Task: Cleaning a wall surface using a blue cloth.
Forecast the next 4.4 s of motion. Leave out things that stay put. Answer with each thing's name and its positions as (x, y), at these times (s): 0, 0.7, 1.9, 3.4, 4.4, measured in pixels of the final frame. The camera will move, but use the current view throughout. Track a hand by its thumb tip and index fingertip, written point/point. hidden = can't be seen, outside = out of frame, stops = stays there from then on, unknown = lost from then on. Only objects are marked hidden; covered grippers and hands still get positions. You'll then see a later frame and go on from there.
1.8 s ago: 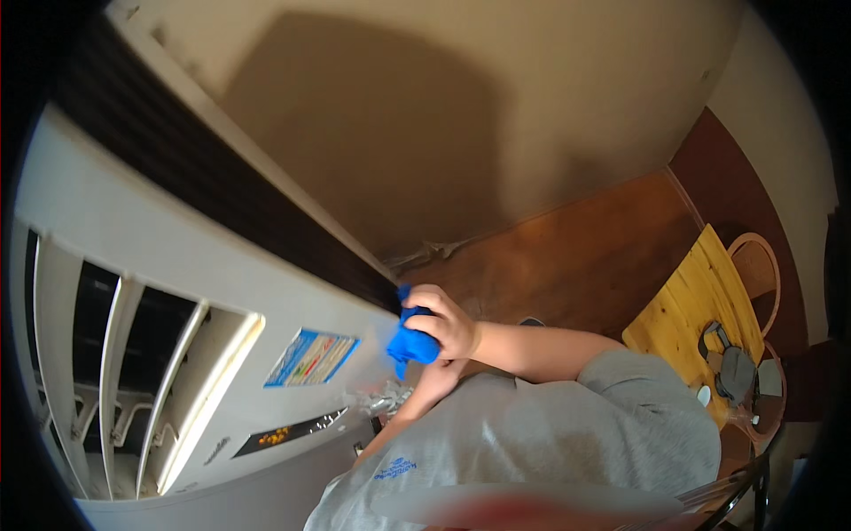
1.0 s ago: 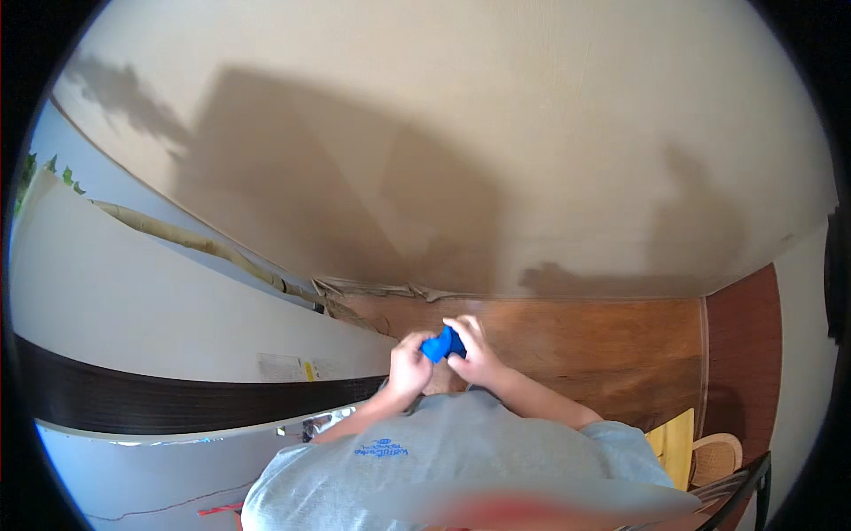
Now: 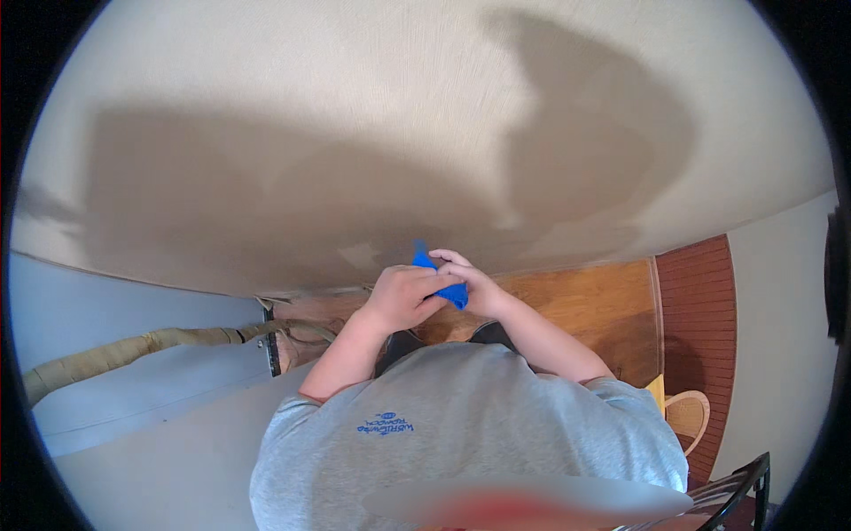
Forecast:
blue cloth: (440, 279) (428, 231) (383, 165) (409, 162) (406, 165)
left hand: (446, 299)/(456, 283) (375, 235)/(381, 229) (442, 150)/(369, 114) (470, 154)/(379, 135) (486, 169)/(421, 132)
right hand: (439, 301)/(436, 279) (475, 225)/(472, 218) (503, 158)/(557, 121) (507, 166)/(539, 126) (527, 161)/(588, 130)

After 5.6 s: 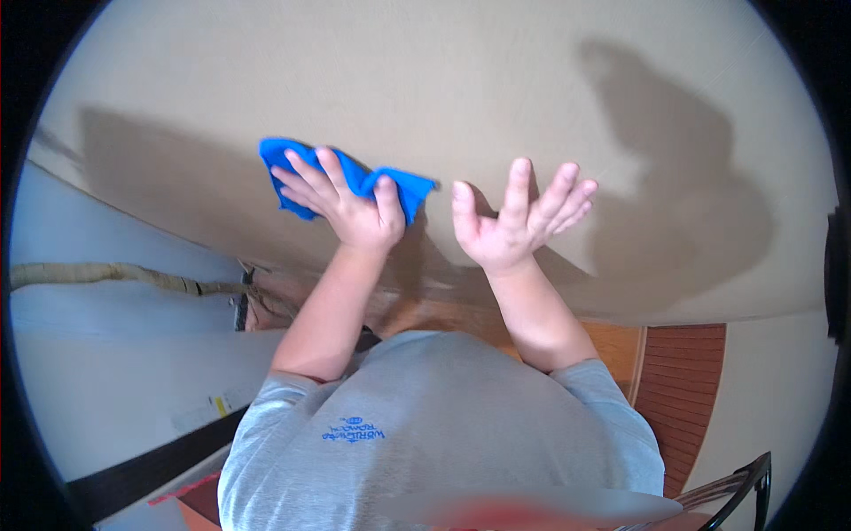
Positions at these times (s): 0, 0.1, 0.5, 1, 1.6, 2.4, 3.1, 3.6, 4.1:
blue cloth: (344, 183) (351, 176) (373, 192) (286, 166) (275, 151) (380, 213) (429, 187) (439, 177) (493, 196)
left hand: (392, 174)/(319, 142) (399, 159)/(316, 124) (434, 188)/(368, 148) (350, 166)/(272, 128) (348, 156)/(268, 115) (427, 201)/(377, 166) (504, 189)/(436, 135) (393, 208)/(384, 161) (393, 174)/(380, 127)
right hand: (464, 191)/(516, 155) (470, 197)/(515, 160) (470, 218)/(482, 175) (435, 191)/(466, 158) (438, 188)/(480, 153) (524, 205)/(568, 181) (505, 255)/(526, 225) (421, 196)/(459, 157) (481, 202)/(509, 181)

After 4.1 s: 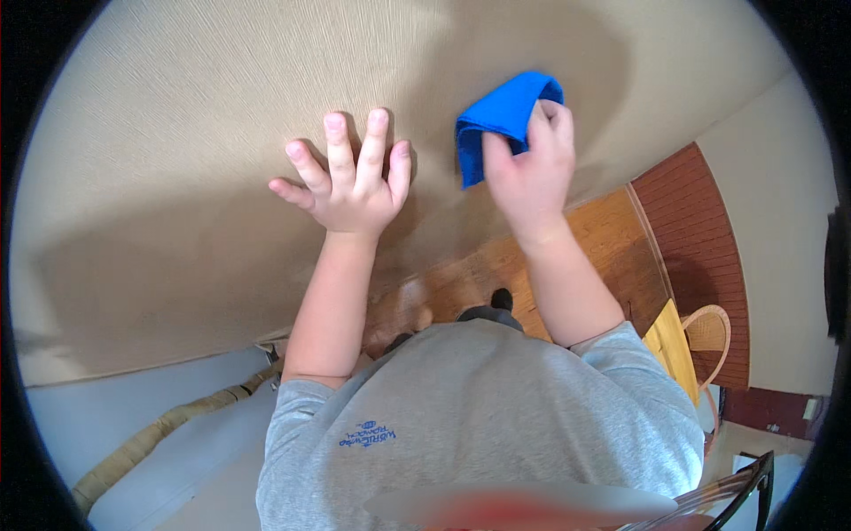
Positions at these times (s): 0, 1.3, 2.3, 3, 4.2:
blue cloth: (503, 119) (538, 129) (462, 176) (467, 165) (606, 66)
left hand: (402, 147)/(377, 106) (446, 118)/(412, 65) (379, 162)/(322, 133) (367, 167)/(307, 139) (526, 96)/(501, 50)
right hand: (495, 130)/(510, 101) (477, 155)/(518, 109) (421, 195)/(435, 165) (426, 181)/(439, 146) (565, 82)/(595, 41)

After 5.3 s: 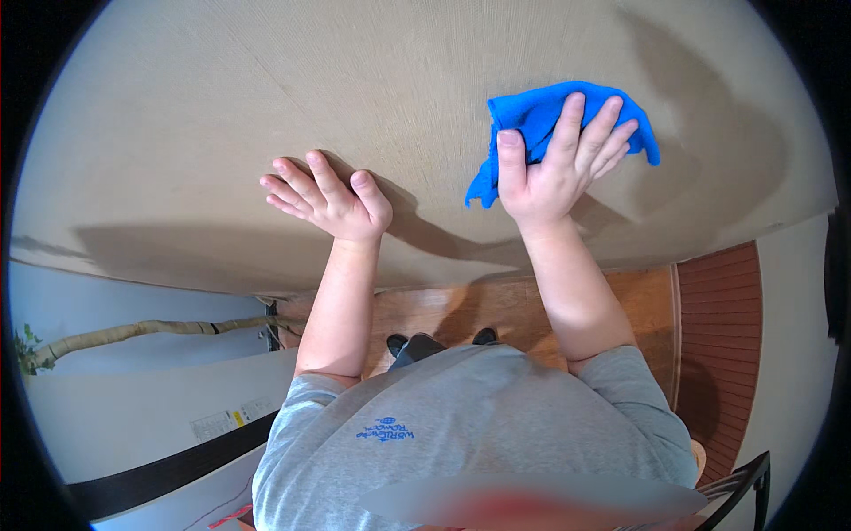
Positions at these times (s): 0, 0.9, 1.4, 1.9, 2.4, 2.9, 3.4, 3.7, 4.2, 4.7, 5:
blue cloth: (558, 133) (451, 201) (465, 207) (467, 206) (509, 200) (574, 178) (603, 149) (583, 147) (566, 161) (576, 169) (638, 125)
left hand: (358, 175)/(310, 146) (373, 204)/(345, 175) (393, 194)/(367, 163) unknown
right hand: (495, 140)/(562, 92) (411, 216)/(416, 183) (429, 213)/(463, 179) (427, 210)/(470, 182) (462, 199)/(496, 173) (526, 188)/(551, 158) (554, 167)/(575, 131) (530, 163)/(552, 119) (515, 166)/(546, 129) (530, 172)/(568, 132) (578, 127)/(627, 86)

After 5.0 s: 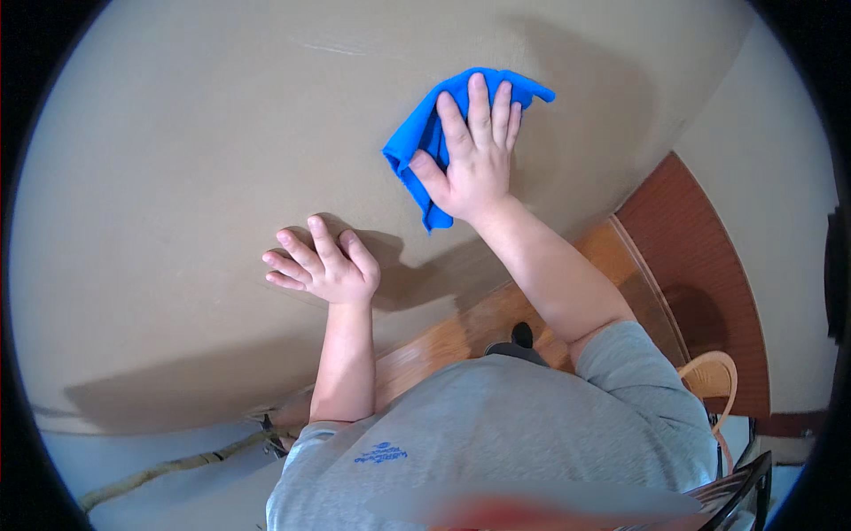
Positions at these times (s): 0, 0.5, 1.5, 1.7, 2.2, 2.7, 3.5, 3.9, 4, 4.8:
blue cloth: (459, 133) (478, 149) (463, 191) (465, 137) (458, 158) (461, 201) (459, 159) (473, 220) (467, 197) (444, 205)
left hand: (341, 236)/(307, 214) (491, 241)/(472, 214) (488, 163)/(414, 178) (489, 114)/(408, 111) (488, 133)/(412, 128) (499, 164)/(438, 163) (486, 140)/(421, 128) (491, 203)/(458, 203) (484, 181)/(443, 176) (470, 190)/(429, 184)
right hand: (411, 165)/(430, 107) (483, 194)/(462, 159) (532, 149)/(526, 116) (530, 150)/(526, 116) (526, 151)/(522, 117) (528, 158)/(529, 121) (525, 166)/(522, 137) (525, 170)/(525, 140) stops

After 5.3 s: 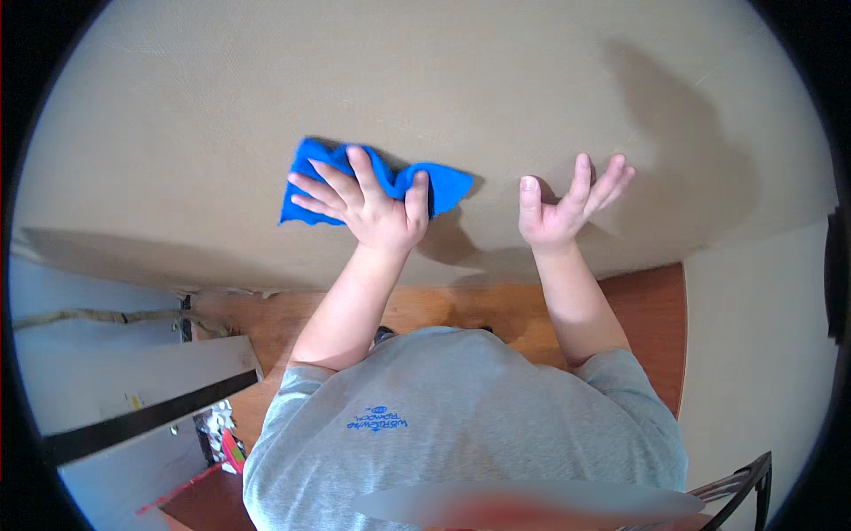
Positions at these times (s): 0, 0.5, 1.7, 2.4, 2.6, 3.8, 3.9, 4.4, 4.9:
blue cloth: (372, 186) (446, 200) (471, 185) (548, 196) (549, 210) (548, 199) (585, 192) (531, 198) (518, 227)
left hand: (428, 178)/(357, 146) (485, 170)/(372, 152) (550, 205)/(532, 153) (435, 174)/(414, 119) (433, 175)/(415, 120) (433, 178)/(407, 128) (435, 177)/(410, 125) (413, 177)/(388, 134) (418, 190)/(389, 144)
right hand: (528, 184)/(575, 153) (551, 206)/(597, 166) (504, 276)/(529, 232) (482, 197)/(568, 157) (503, 212)/(577, 178) (491, 195)/(531, 163) (520, 182)/(573, 148) (473, 196)/(497, 167) (480, 225)/(497, 200)

